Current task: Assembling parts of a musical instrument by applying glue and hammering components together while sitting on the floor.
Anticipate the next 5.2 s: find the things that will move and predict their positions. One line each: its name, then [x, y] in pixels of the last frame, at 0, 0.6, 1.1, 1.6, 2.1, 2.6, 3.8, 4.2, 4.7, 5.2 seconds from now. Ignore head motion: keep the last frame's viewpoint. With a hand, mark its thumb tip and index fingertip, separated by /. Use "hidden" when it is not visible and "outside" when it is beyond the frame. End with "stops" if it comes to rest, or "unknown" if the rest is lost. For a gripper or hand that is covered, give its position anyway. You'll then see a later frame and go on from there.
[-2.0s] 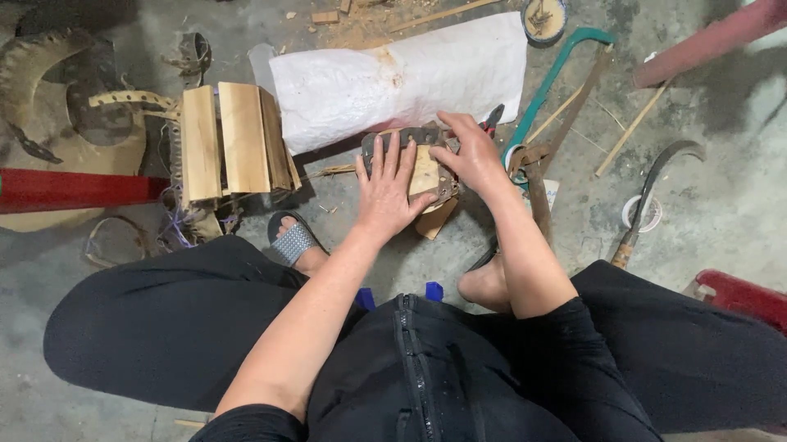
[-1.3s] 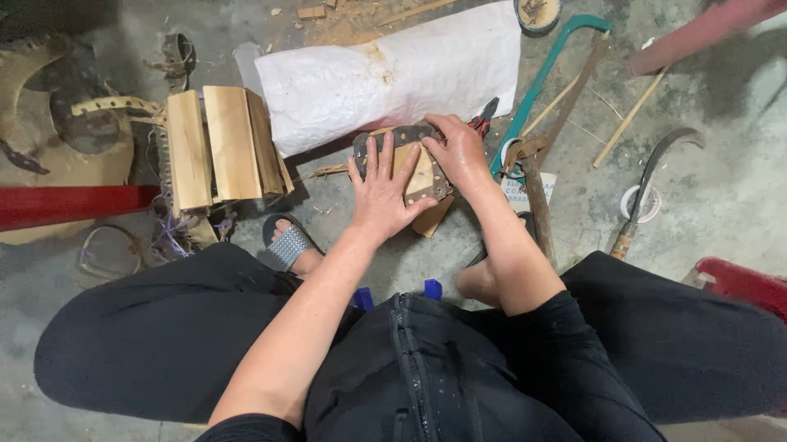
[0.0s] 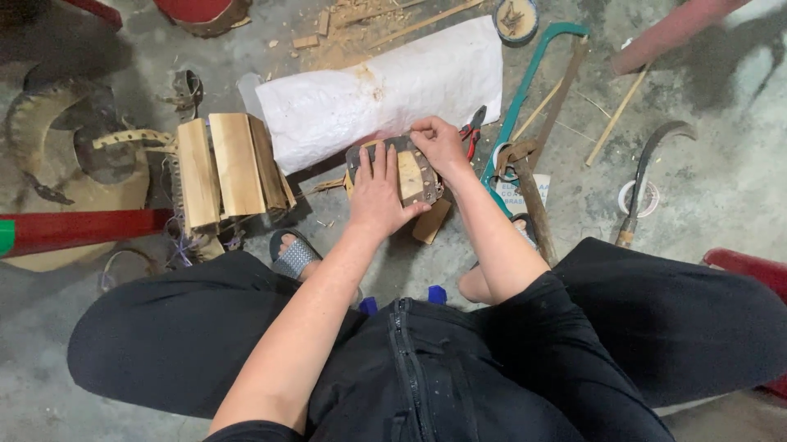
left hand: [432, 210]/[390, 151] [434, 210]/[392, 151] [433, 209]/[392, 152] [433, 208]/[391, 149] [432, 208]/[390, 151] [433, 208]/[391, 151] [434, 208]/[392, 151] [431, 204]/[391, 146] [400, 168]/[368, 120] [355, 152]/[341, 127]
right hand: [412, 136]/[412, 126] [404, 137]/[411, 140] [405, 138]/[409, 139] [411, 129]/[408, 125] [417, 129]/[416, 121] [417, 139]/[419, 119] [415, 135]/[417, 120] [421, 130]/[426, 116] [450, 123]/[450, 114] [464, 130]/[466, 118]

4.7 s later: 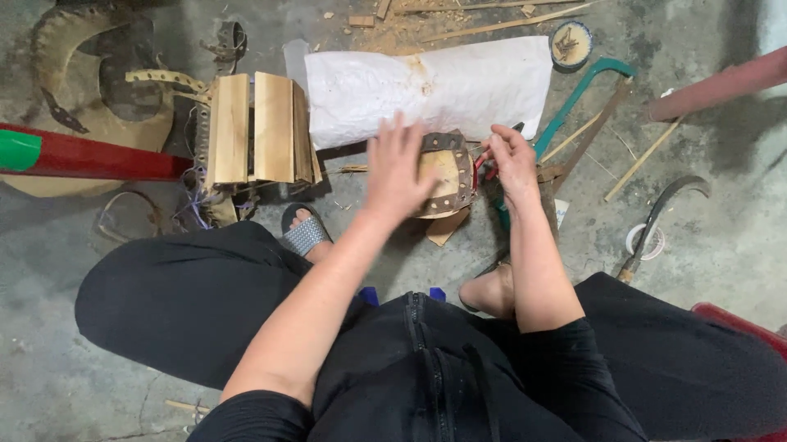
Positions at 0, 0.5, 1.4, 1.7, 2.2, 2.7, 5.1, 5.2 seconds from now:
claw hammer with wooden handle: [550, 206] [550, 206] [550, 206] [550, 206] [557, 219] [552, 199] [577, 229] [577, 229]
left hand: [442, 170]/[421, 116] [401, 145]/[391, 117] [372, 201]/[370, 152] [199, 169]/[181, 103] [223, 177]/[204, 114] [162, 173]/[144, 168] [272, 221]/[258, 197] [254, 213]/[232, 190]
right hand: [495, 135]/[495, 126] [507, 145]/[510, 133] [482, 202]/[481, 200] [480, 214]/[481, 215] [530, 209]/[531, 209] [548, 214]/[560, 213] unknown

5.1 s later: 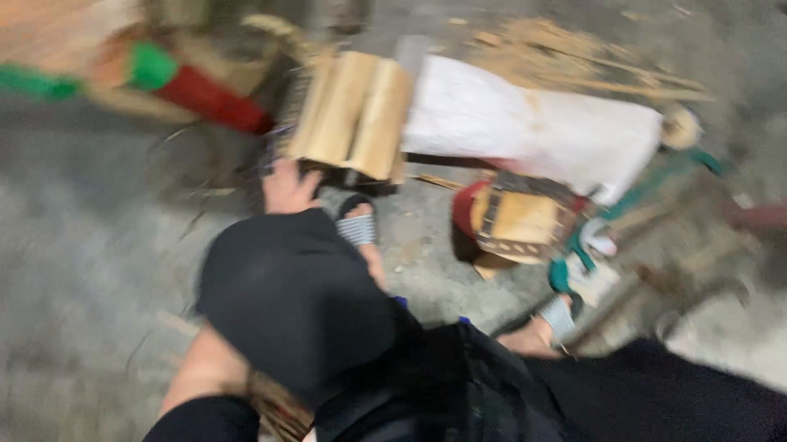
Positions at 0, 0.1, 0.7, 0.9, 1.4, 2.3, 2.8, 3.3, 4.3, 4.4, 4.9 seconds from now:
small white glue bottle: [604, 246] [604, 246] [604, 246] [604, 246] [604, 246] [604, 246] [626, 239] [618, 239] [670, 197] [661, 193] [640, 190]
laced bundle of wooden slats: [349, 114] [338, 107] [338, 100] [335, 104] [324, 103] [340, 108] stops
left hand: [328, 202]/[319, 173] [315, 189]/[301, 160] [289, 157]/[278, 133] [290, 153]/[280, 138] [272, 157]/[267, 143] [435, 238]/[447, 202] [523, 208]/[541, 178] [514, 212]/[535, 176] [503, 214]/[523, 180] [502, 213]/[521, 181] [498, 215]/[516, 180]

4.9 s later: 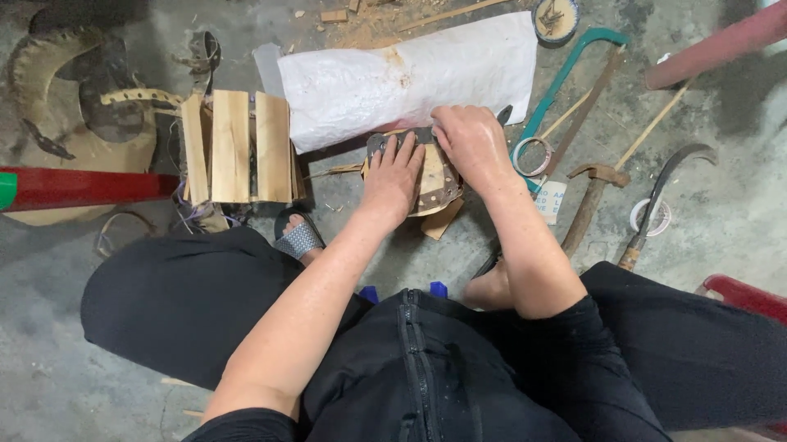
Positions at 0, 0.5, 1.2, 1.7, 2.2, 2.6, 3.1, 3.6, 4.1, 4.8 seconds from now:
small white glue bottle: [438, 126] [443, 123] [439, 127] [434, 130] [435, 135] [429, 132] [437, 128] [435, 133] [445, 123] [458, 114]
right hand: [437, 126]/[437, 119] [446, 120]/[443, 118] [444, 130]/[439, 119] [439, 128]/[440, 123] [438, 137]/[440, 128] [435, 135]/[432, 129] [439, 133]/[442, 126] [439, 137]/[440, 129] [444, 129]/[446, 122] [460, 120]/[458, 112]

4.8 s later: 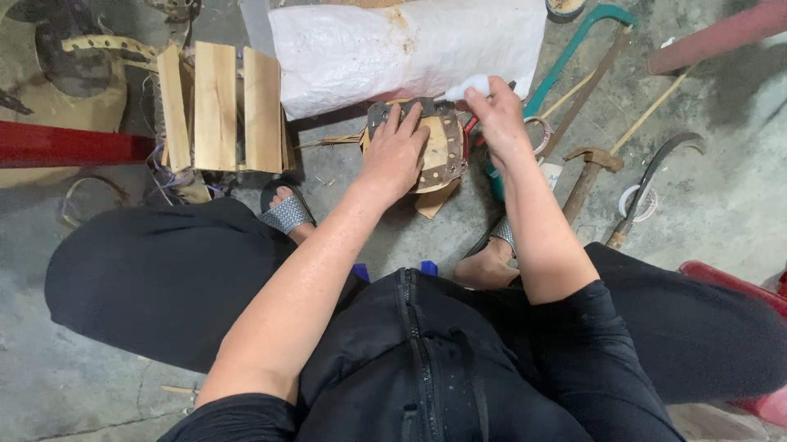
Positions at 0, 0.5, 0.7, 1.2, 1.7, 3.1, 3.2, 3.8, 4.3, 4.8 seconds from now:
small white glue bottle: [470, 87] [472, 86] [472, 88] [477, 91] [484, 89] [533, 89] [542, 102] [567, 147] [584, 128] [544, 72]
left hand: [417, 156]/[422, 129] [412, 162]/[423, 132] [413, 151]/[424, 114] [417, 144]/[425, 109] [416, 148]/[424, 111] [410, 149]/[426, 110] [408, 150]/[429, 114] [413, 147]/[433, 118] [420, 142]/[434, 116] [425, 141]/[436, 115]
right hand: [471, 94]/[468, 85] [472, 93]/[468, 85] [471, 95]/[468, 88] [478, 97]/[476, 86] [480, 98]/[484, 92] [538, 94]/[532, 87] [549, 102]/[547, 100] [580, 146]/[570, 147] [594, 127]/[581, 129] [557, 73]/[543, 75]

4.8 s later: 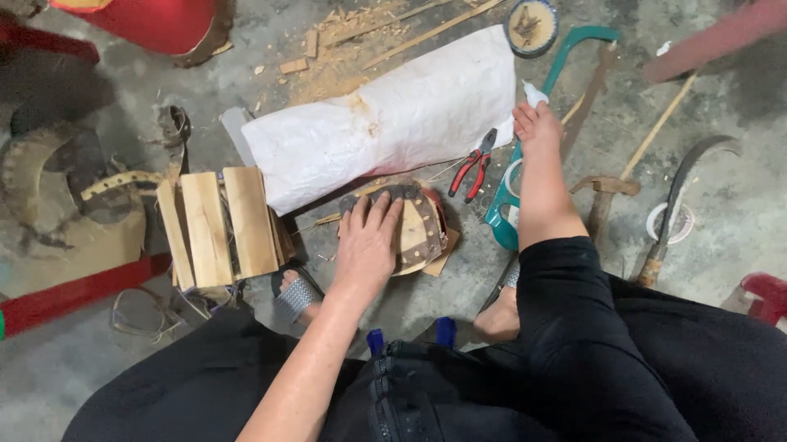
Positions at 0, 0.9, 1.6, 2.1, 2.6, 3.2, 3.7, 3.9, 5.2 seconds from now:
small white glue bottle: [535, 97] [519, 90] stops
left hand: [391, 232]/[400, 201] [389, 230]/[387, 216] [398, 237]/[388, 215] [373, 248]/[369, 232] [372, 235]/[370, 199] [390, 225]/[377, 192] [376, 239]/[383, 194] [386, 233]/[386, 196] [385, 232]/[392, 196]
right hand: [546, 100]/[532, 102] [391, 206]/[390, 203] [388, 202]/[386, 198] [382, 203]/[385, 201] [387, 204]/[383, 199] [385, 204]/[381, 200] [461, 124]/[448, 112] [557, 125]/[555, 114] [599, 213]/[620, 219]

